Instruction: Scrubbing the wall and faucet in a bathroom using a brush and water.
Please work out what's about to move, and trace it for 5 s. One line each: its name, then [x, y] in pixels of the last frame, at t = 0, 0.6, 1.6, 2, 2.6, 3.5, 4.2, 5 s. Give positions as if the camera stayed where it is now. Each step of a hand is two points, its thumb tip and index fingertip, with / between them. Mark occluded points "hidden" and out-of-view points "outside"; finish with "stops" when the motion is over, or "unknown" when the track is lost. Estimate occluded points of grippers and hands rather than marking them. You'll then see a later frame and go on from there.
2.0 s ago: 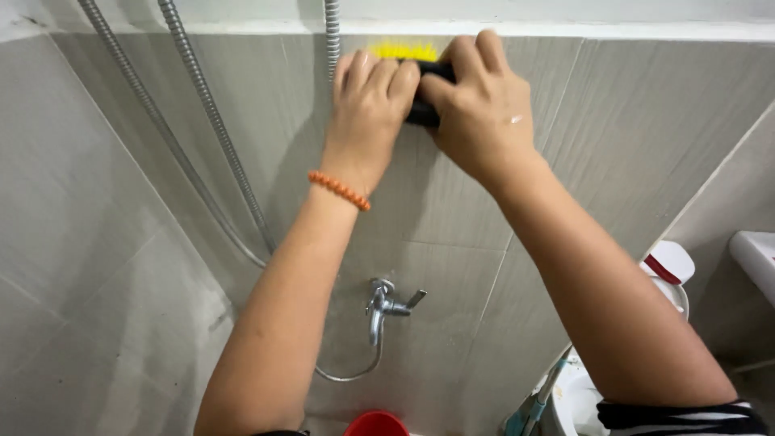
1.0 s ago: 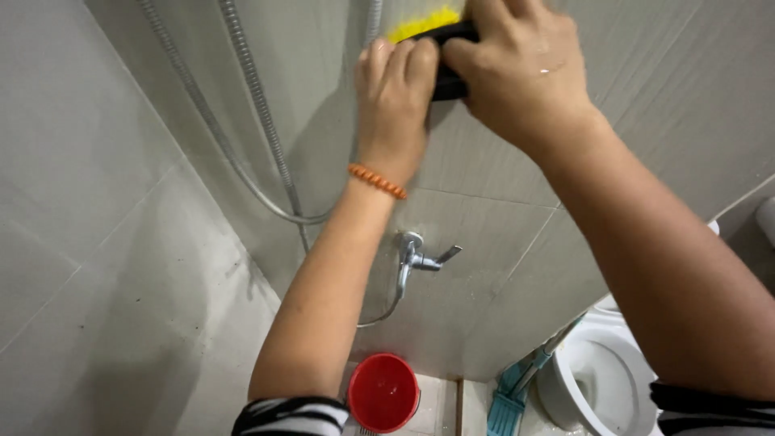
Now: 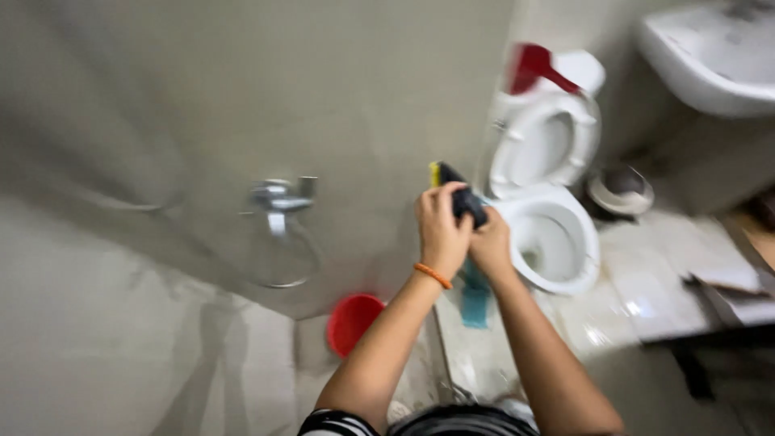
black scrub brush with yellow bristles: [458, 195] [618, 239] [549, 185] [537, 161] [543, 148] [547, 135] [513, 280] hidden
dark red plastic water dipper: [533, 68] [533, 68] [533, 68] [533, 68] [559, 48] [554, 80] [522, 219] [442, 335]
left hand: [468, 211]/[460, 184] [631, 244]/[609, 238] [552, 177]/[556, 184] [545, 155]/[547, 160] [556, 145]/[552, 145] [562, 109]/[561, 127] [532, 258]/[517, 252] [474, 366]/[453, 347]
right hand: [461, 220]/[473, 213] [624, 278]/[624, 258] [584, 204]/[576, 193] [576, 153]/[569, 153] [573, 97]/[564, 105] [581, 140]/[564, 137] [557, 285]/[545, 277] [414, 321]/[409, 329]

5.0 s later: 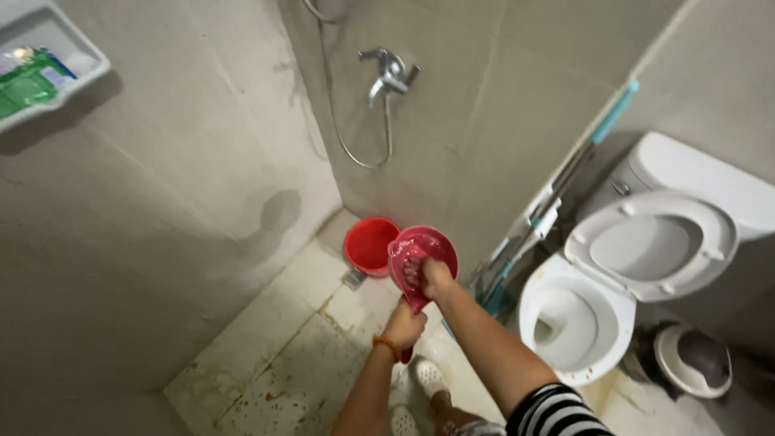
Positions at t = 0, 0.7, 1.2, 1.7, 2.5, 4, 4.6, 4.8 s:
black scrub brush with yellow bristles: hidden hidden hidden [402, 313] [395, 294] [395, 249] [328, 213] [314, 217]
dark red plastic water dipper: [421, 263] [404, 231] [402, 246] [409, 241] [363, 261] [321, 239] [248, 180] [219, 174]
left hand: [422, 315]/[422, 293] [409, 281]/[414, 271] [408, 291]/[406, 269] [415, 288]/[419, 278] [389, 292]/[388, 278] [330, 257]/[341, 272] [254, 204]/[255, 222] [224, 192]/[220, 212]
right hand: [417, 260]/[409, 260] [414, 130]/[399, 123] [407, 245]/[400, 246] [445, 50]/[419, 39] [398, 244]/[390, 244] [396, 231]/[379, 231] [337, 200]/[331, 199] [321, 203]/[313, 206]

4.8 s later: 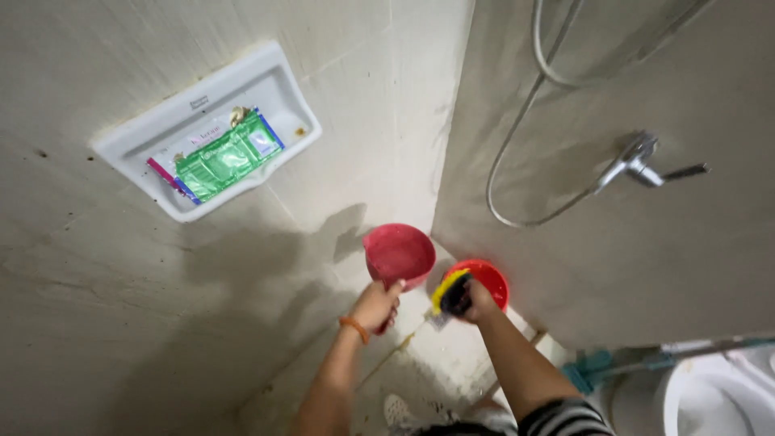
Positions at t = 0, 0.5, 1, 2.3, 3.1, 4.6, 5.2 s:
black scrub brush with yellow bristles: [452, 293] [446, 270] [450, 293] [420, 327] [379, 324] [373, 236] [380, 270]
dark red plastic water dipper: [398, 257] [415, 152] [382, 215] [446, 277] [454, 336] [444, 184] [438, 286]
left hand: [402, 278]/[394, 299] [404, 170]/[410, 187] [386, 238]/[385, 253] [418, 299]/[405, 294] [393, 312]/[391, 320] [374, 234]/[374, 232] [378, 264]/[367, 264]
right hand: [462, 279]/[451, 279] [457, 261]/[447, 263] [458, 288]/[455, 288] [449, 302]/[440, 298] [469, 336]/[455, 329] [441, 204]/[444, 200] [433, 302]/[440, 296]

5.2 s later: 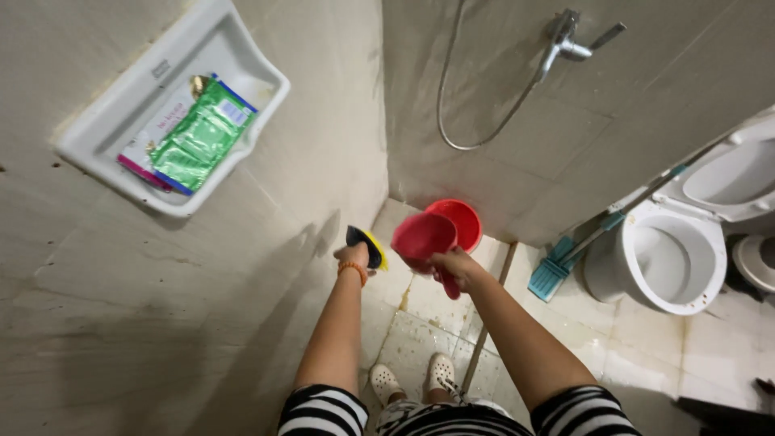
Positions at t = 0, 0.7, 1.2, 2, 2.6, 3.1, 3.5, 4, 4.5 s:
black scrub brush with yellow bristles: [366, 248] [404, 297] [447, 309] [484, 317] [465, 313] [456, 309] [461, 312] [480, 321] [488, 322]
dark red plastic water dipper: [426, 242] [453, 297] [526, 318] [513, 332] [499, 292] [470, 273] [493, 287] [514, 340] [512, 331]
left hand: [362, 244]/[351, 248] [411, 290]/[405, 299] [460, 313]/[446, 308] [480, 328]/[482, 324] [464, 322]/[463, 318] [456, 314]/[453, 311] [462, 318]/[458, 315] [477, 331]/[478, 328] [483, 334]/[488, 328]
right hand: [429, 259]/[431, 250] [466, 332]/[487, 297] [524, 346]/[531, 333] [508, 353]/[514, 353] [496, 320]/[509, 309] [474, 295]/[476, 281] [491, 312]/[492, 310] [507, 360]/[507, 363] [511, 345]/[511, 351]

